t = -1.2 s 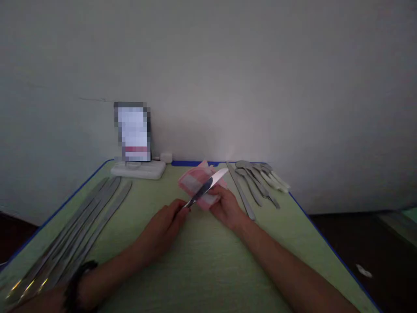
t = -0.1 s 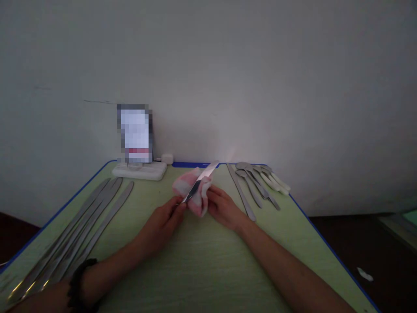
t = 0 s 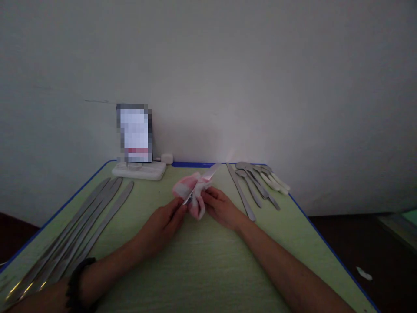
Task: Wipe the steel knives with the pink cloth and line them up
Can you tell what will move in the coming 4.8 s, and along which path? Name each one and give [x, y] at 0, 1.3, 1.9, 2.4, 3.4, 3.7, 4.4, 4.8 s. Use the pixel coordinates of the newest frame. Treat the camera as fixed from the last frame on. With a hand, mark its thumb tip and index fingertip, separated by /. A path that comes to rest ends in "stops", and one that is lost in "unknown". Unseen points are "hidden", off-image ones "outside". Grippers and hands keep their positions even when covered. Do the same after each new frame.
steel table knife: [187, 200] [199, 203] [197, 209] [198, 205] [206, 182] [201, 204] [199, 212] [191, 214]
pink and white striped cloth: [192, 192] [202, 185] [198, 190] [198, 194] [194, 197] [198, 194] [210, 186] [199, 193]
left hand: [187, 207]/[188, 215] [194, 224]/[195, 221] [192, 220]/[185, 237] [191, 220]/[184, 236] [193, 222]/[181, 239] [190, 226]/[180, 237] [192, 228]/[180, 240] [193, 217]/[197, 219]
right hand: [200, 195]/[197, 192] [206, 180]/[203, 181] [199, 190]/[197, 186] [191, 197]/[192, 190] [192, 196]/[191, 196] [197, 191]/[196, 196] [214, 179]/[208, 194] [200, 188]/[198, 199]

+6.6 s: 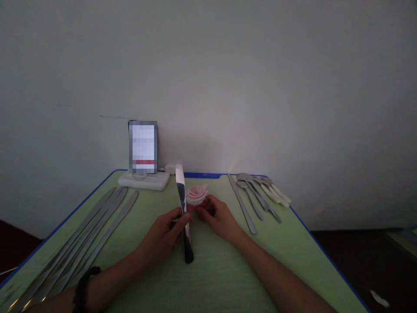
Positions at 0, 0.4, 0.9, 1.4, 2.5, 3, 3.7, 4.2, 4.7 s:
steel table knife: [184, 214] [185, 212] [186, 209] [196, 193] [232, 201] [232, 200] [233, 199] stops
left hand: [192, 213]/[190, 224] [190, 212]/[189, 221] [191, 215]/[192, 218] [187, 219]/[192, 210] [192, 232]/[200, 217] stops
right hand: [196, 208]/[199, 209] [196, 209]/[196, 220] [191, 223]/[196, 228] [204, 205]/[200, 204] [236, 219]/[229, 209] [234, 217]/[231, 213] [237, 216]/[233, 211] stops

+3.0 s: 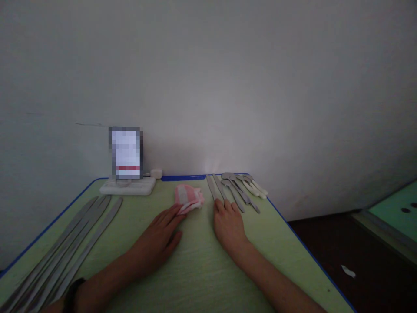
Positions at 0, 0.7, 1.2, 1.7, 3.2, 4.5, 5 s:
pink and white striped cloth: [189, 197] [189, 197] [189, 197] [189, 197] [177, 198] [192, 191] [190, 191]
steel table knife: [92, 241] [92, 241] [92, 241] [92, 241] [114, 257] [168, 205] [174, 203]
left hand: [179, 231]/[187, 215] [179, 231]/[186, 216] [179, 231]/[186, 216] [179, 231]/[186, 216] [135, 240]/[116, 252] [168, 211]/[172, 208] [166, 221]/[172, 201]
right hand: [217, 212]/[215, 209] [220, 210]/[218, 207] [220, 212]/[217, 207] [220, 210]/[217, 204] [183, 205]/[182, 200] [188, 192]/[187, 199] [189, 193]/[186, 193]

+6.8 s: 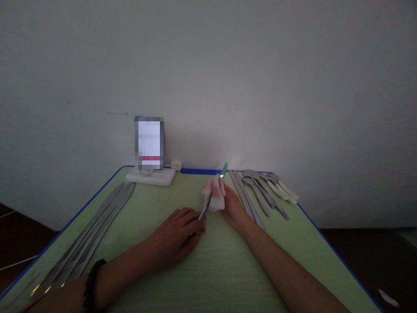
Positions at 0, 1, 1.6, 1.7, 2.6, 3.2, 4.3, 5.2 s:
pink and white striped cloth: [214, 193] [206, 190] [209, 189] [207, 190] [206, 189] [206, 191] [214, 187] [219, 190]
left hand: [198, 234]/[205, 234] [196, 235]/[210, 219] [191, 234]/[210, 220] [191, 233]/[209, 219] [197, 233]/[209, 219] [198, 232]/[210, 222] [194, 233]/[212, 223] [194, 233]/[213, 226]
right hand: [217, 182]/[212, 183] [226, 178]/[208, 184] [214, 192]/[211, 190] [214, 193]/[211, 192] [220, 181]/[210, 186] [213, 188]/[208, 189] [218, 180]/[213, 185] [219, 180]/[215, 184]

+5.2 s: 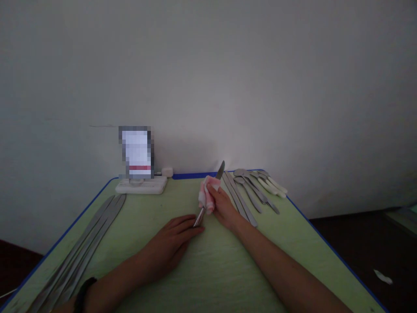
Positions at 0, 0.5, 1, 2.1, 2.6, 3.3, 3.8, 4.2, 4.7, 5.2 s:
pink and white striped cloth: [208, 192] [208, 193] hidden [206, 190] [202, 187] [190, 198] stops
steel table knife: [203, 210] [203, 210] [205, 211] [200, 204] [195, 207] [195, 197] [197, 194] [195, 194] stops
left hand: [187, 238]/[206, 229] [187, 239]/[205, 229] [188, 240]/[206, 232] [187, 228]/[190, 215] [188, 222]/[188, 236] [183, 216]/[184, 228] [185, 214]/[182, 226] [184, 215]/[179, 233] [187, 219]/[182, 234] [187, 221]/[180, 237]

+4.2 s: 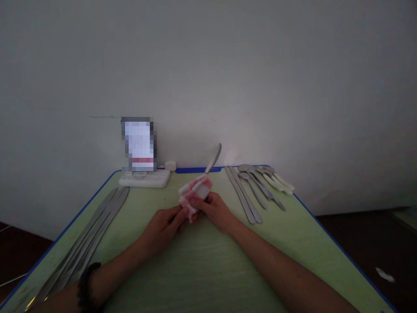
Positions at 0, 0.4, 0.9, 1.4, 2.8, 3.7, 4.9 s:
steel table knife: [199, 188] [198, 188] [197, 187] [195, 201] [192, 196] [192, 199] [192, 206]
left hand: [188, 209]/[183, 227] [191, 214]/[185, 228] [191, 215]/[184, 231] [192, 218]/[184, 233] [191, 218]/[183, 236] [192, 216]/[183, 234] [190, 220]/[181, 242]
right hand: [190, 199]/[189, 207] [189, 202]/[190, 207] [190, 202]/[190, 204] [195, 193]/[196, 197] [186, 206]/[189, 201] [191, 198]/[191, 205] [212, 177]/[198, 189]

